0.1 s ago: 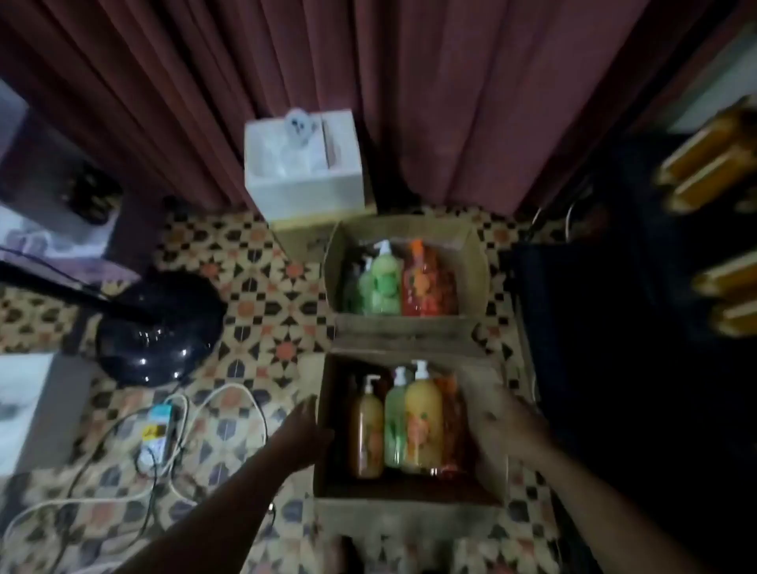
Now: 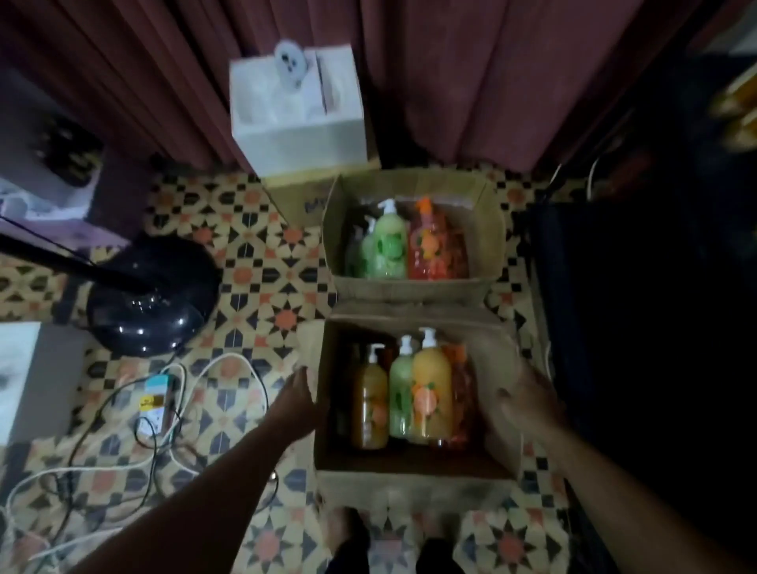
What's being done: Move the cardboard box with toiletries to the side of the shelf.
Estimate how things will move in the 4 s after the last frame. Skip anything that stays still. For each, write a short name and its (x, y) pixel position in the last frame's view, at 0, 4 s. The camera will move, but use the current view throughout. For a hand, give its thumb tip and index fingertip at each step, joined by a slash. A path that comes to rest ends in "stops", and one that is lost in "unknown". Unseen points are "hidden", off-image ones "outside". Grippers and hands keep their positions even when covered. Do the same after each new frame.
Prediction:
large cardboard box with open flaps: (412, 405) outside
left hand: (335, 398)/(315, 376) outside

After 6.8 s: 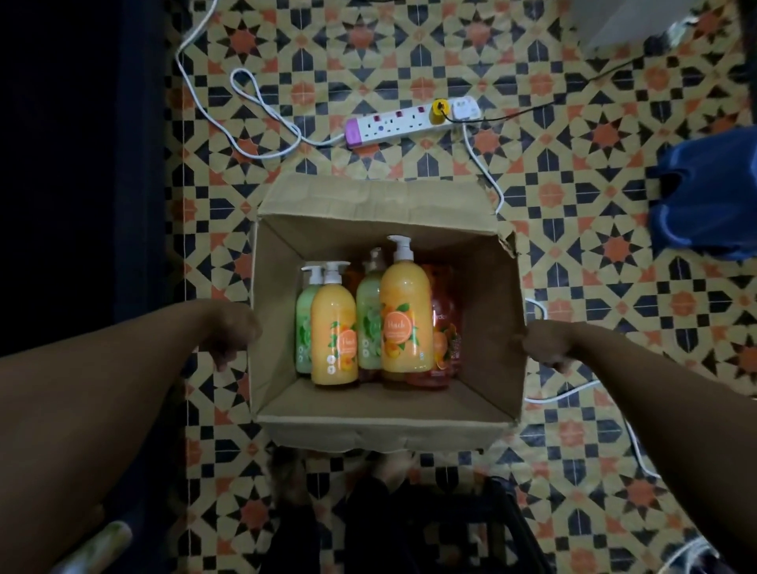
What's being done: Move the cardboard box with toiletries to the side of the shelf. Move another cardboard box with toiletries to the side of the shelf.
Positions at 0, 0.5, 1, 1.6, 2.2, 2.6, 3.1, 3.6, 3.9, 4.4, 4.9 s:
large cardboard box with open flaps: (383, 329) (389, 322) (396, 302) (390, 312) (383, 358) (383, 358) hidden hidden hidden hidden hidden

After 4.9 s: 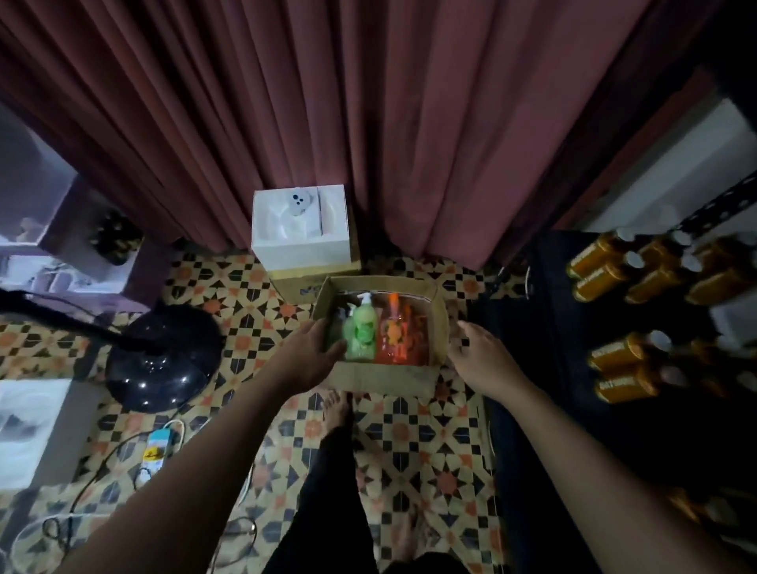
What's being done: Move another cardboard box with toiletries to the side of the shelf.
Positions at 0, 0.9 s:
left hand: (346, 339)/(333, 317) (328, 314)/(320, 319)
right hand: (446, 338)/(458, 316) (430, 316)/(452, 314)

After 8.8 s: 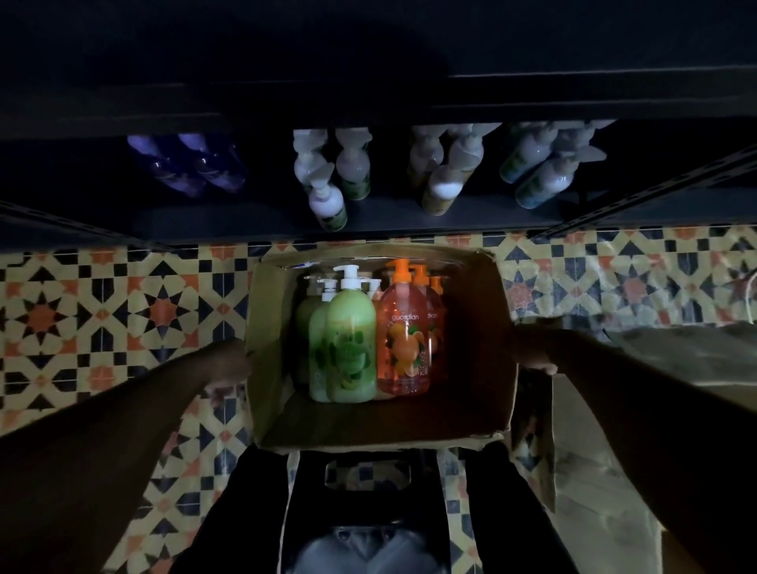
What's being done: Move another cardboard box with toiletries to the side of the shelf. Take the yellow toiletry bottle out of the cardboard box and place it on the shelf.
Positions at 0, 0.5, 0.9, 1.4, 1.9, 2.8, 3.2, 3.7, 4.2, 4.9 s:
yellow pump bottle: hidden (665, 401) (665, 401) (665, 401) (661, 416) (603, 395) (632, 405) outside hidden hidden
yellow pump bottle: hidden hidden (699, 486) (699, 486) (719, 505) (671, 490) (668, 492) outside hidden hidden

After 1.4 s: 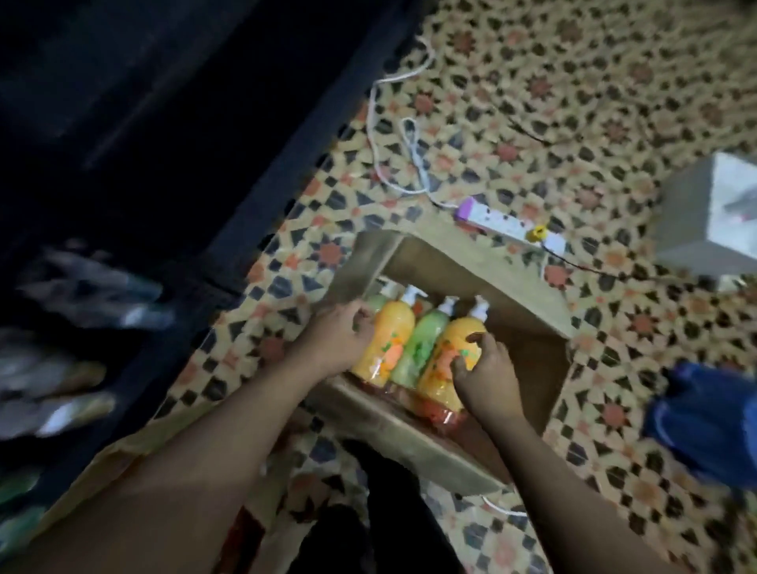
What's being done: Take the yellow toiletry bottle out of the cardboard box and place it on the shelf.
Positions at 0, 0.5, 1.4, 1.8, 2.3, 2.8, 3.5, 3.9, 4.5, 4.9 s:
yellow pump bottle: (386, 340) (408, 334) (394, 340) (402, 336) (438, 323) hidden hidden hidden hidden hidden
yellow pump bottle: (455, 357) (475, 354) (467, 361) (467, 364) (517, 359) hidden hidden hidden hidden hidden
left hand: (373, 320)/(373, 315) (446, 330)/(440, 317) (426, 347)/(387, 321) (439, 341)/(399, 321) (481, 345)/(438, 293) unknown
right hand: (457, 358)/(467, 342) (465, 339)/(510, 347) (451, 347)/(487, 362) (454, 351)/(489, 365) (500, 363)/(523, 345) unknown

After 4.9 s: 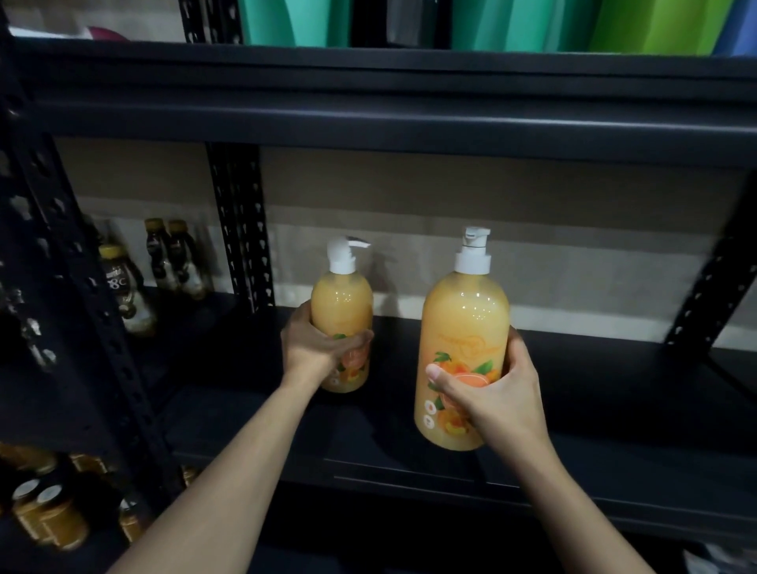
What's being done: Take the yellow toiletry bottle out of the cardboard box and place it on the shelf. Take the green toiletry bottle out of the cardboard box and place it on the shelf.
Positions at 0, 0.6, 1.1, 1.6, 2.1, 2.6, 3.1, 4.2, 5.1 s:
yellow pump bottle: (342, 324) (356, 329) (363, 330) (366, 332) (370, 330) (370, 330) (372, 328) hidden hidden
yellow pump bottle: (462, 352) (481, 356) (476, 316) (436, 312) (431, 326) (430, 332) (432, 332) hidden hidden
left hand: (372, 333)/(331, 305) (384, 339)/(343, 307) (392, 347)/(351, 304) (392, 351)/(354, 306) (396, 351)/(359, 306) (395, 352)/(360, 307) (401, 352)/(364, 309) outside outside
right hand: (426, 374)/(483, 318) (445, 376)/(501, 325) (443, 333)/(499, 288) (408, 328)/(455, 283) (401, 341)/(449, 299) (402, 352)/(445, 307) (404, 355)/(444, 310) outside outside

